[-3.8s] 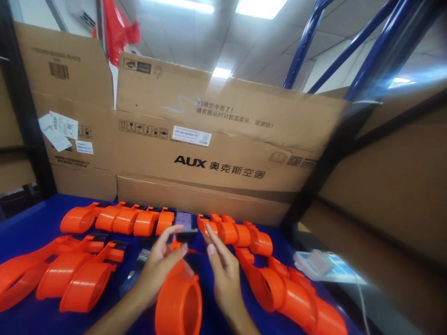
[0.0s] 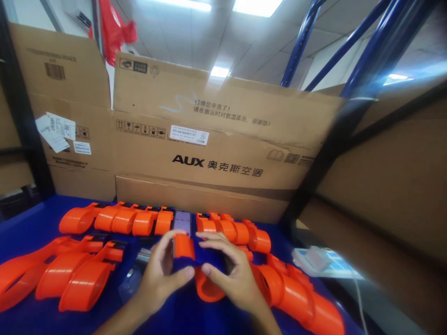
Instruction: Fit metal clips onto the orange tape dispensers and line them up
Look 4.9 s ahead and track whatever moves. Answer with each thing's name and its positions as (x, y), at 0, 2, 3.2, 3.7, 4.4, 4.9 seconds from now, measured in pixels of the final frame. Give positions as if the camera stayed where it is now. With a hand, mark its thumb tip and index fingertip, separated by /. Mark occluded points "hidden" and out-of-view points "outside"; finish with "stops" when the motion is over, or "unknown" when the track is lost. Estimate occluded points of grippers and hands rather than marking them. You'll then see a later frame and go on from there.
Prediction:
orange tape dispenser: (199, 268) (204, 249) (48, 212) (60, 220) stops
orange tape dispenser: (27, 273) (27, 273) (27, 273) (27, 273) (49, 213) (180, 246)
translucent blue plastic flap: (205, 251) (224, 219) hidden hidden hidden hidden
left hand: (192, 265)/(185, 231) (202, 282)/(207, 251) (53, 197)/(61, 206) unknown
right hand: (203, 263)/(201, 242) (228, 238)/(210, 233) (201, 242)/(194, 245) (202, 243)/(194, 246) (203, 245)/(195, 251) (204, 237)/(197, 229)

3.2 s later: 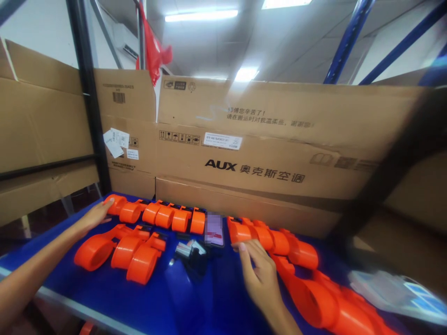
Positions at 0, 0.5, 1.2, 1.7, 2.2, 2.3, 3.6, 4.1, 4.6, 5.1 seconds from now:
orange tape dispenser: (98, 248) (98, 248) (118, 206) (220, 247) (222, 268) (216, 260) (194, 237) (196, 240) (201, 249) (207, 260)
silver metal blade clip: hidden hidden hidden hidden hidden hidden hidden hidden (228, 235) (250, 244)
right hand: (240, 245)/(231, 247) (240, 246)/(231, 248) (241, 248)/(233, 253) (242, 240)/(233, 232) (246, 235)/(237, 242) (250, 235)/(237, 235) (199, 243)/(192, 240) (199, 246)/(196, 245) (230, 231)/(229, 228) (249, 232)/(250, 234)

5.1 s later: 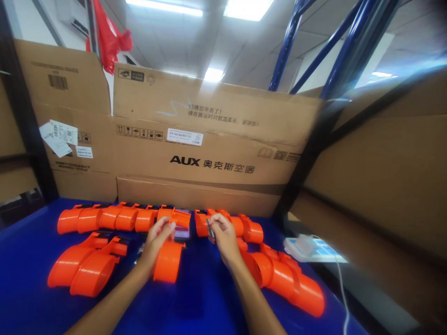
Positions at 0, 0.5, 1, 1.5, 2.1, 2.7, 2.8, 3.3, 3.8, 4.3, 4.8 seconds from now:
orange tape dispenser: (169, 253) (173, 253) (175, 260) (175, 258) (177, 262) (176, 256) (176, 257) (173, 257) (161, 241) (164, 245) (178, 263)
silver metal blade clip: (210, 230) (204, 222) (205, 219) (200, 220) (198, 223) (192, 216) (190, 216) (182, 215) (167, 205) (171, 207) (183, 217)
left hand: (174, 222)/(173, 228) (176, 225)/(175, 231) (179, 227)/(179, 219) (178, 225)/(180, 221) (181, 228)/(181, 221) (177, 224)/(181, 226) (178, 224)/(182, 230) (177, 224)/(177, 236) (162, 213)/(160, 222) (165, 215)/(163, 223) (181, 228)/(180, 219)
right hand: (210, 220)/(210, 221) (202, 221)/(204, 222) (203, 221)/(202, 218) (200, 223)/(199, 224) (197, 225)/(196, 225) (205, 221)/(201, 217) (203, 222)/(199, 219) (194, 229)/(190, 217) (177, 276)/(174, 253) (175, 278)/(170, 259) (200, 226)/(205, 217)

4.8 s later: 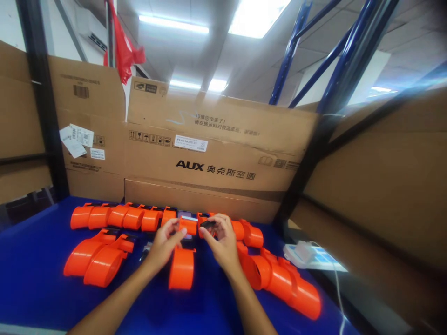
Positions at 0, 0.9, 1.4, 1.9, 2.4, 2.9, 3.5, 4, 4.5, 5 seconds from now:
black clip: (208, 228) (197, 227) (194, 228) (185, 223) stops
right hand: (203, 227)/(208, 219) (200, 232)/(196, 225) (198, 233)/(193, 225) (211, 225)/(209, 213) (219, 245)/(218, 242) (209, 252)/(211, 247) (208, 252)/(209, 245) (208, 257)/(206, 245) (207, 232)/(206, 226) (204, 231)/(205, 218)

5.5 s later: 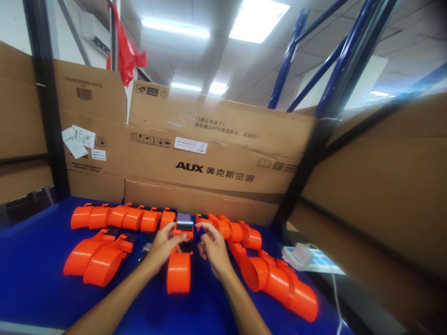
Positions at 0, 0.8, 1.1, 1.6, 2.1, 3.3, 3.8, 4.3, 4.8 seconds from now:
orange tape dispenser: (180, 264) (178, 264) (178, 264) (178, 265) (178, 265) (186, 284) (178, 280) (176, 259) (188, 269)
small blue plastic piece: (203, 233) (201, 226) (198, 229) (191, 234) (189, 237) (194, 240) (185, 231) (174, 221) (184, 229)
left hand: (188, 233)/(185, 224) (187, 230)/(185, 224) (187, 229)/(185, 224) (186, 231)/(184, 225) (186, 231)/(184, 225) (192, 246)/(194, 228) (189, 238)/(188, 228) (173, 218)/(178, 220) (184, 230)/(188, 231)
right hand: (199, 234)/(200, 224) (200, 227)/(198, 221) (197, 230)/(194, 225) (194, 235)/(196, 241) (193, 238)/(196, 245) (199, 233)/(198, 225) (195, 232)/(197, 229) (198, 251)/(195, 245) (208, 229)/(209, 229)

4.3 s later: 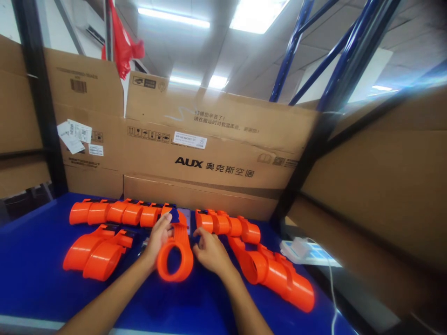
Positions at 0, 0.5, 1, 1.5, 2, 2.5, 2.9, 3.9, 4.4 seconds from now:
orange tape dispenser: (176, 253) (187, 263) (191, 249) (197, 243) (197, 244) (195, 244) (181, 224) (177, 227) (195, 228)
small blue plastic piece: (173, 216) (184, 224) (180, 217) (181, 219) (181, 220) (180, 222) hidden hidden hidden
translucent blue plastic flap: hidden (204, 229) (197, 220) (196, 219) (194, 222) (193, 223) (193, 234) (191, 237) (205, 224)
left hand: (173, 214)/(178, 215) (184, 225)/(187, 226) (180, 219)/(186, 216) (180, 221)/(179, 214) (181, 223)/(179, 214) (179, 223)/(177, 211) (180, 229)/(178, 209) (181, 225)/(175, 213) (188, 234)/(184, 209)
right hand: (198, 245)/(195, 239) (208, 223)/(209, 224) (199, 226)/(195, 216) (201, 227)/(199, 215) (198, 228)/(197, 219) (197, 231)/(197, 217) (189, 243)/(194, 218) (186, 244)/(189, 220) (201, 230)/(204, 212)

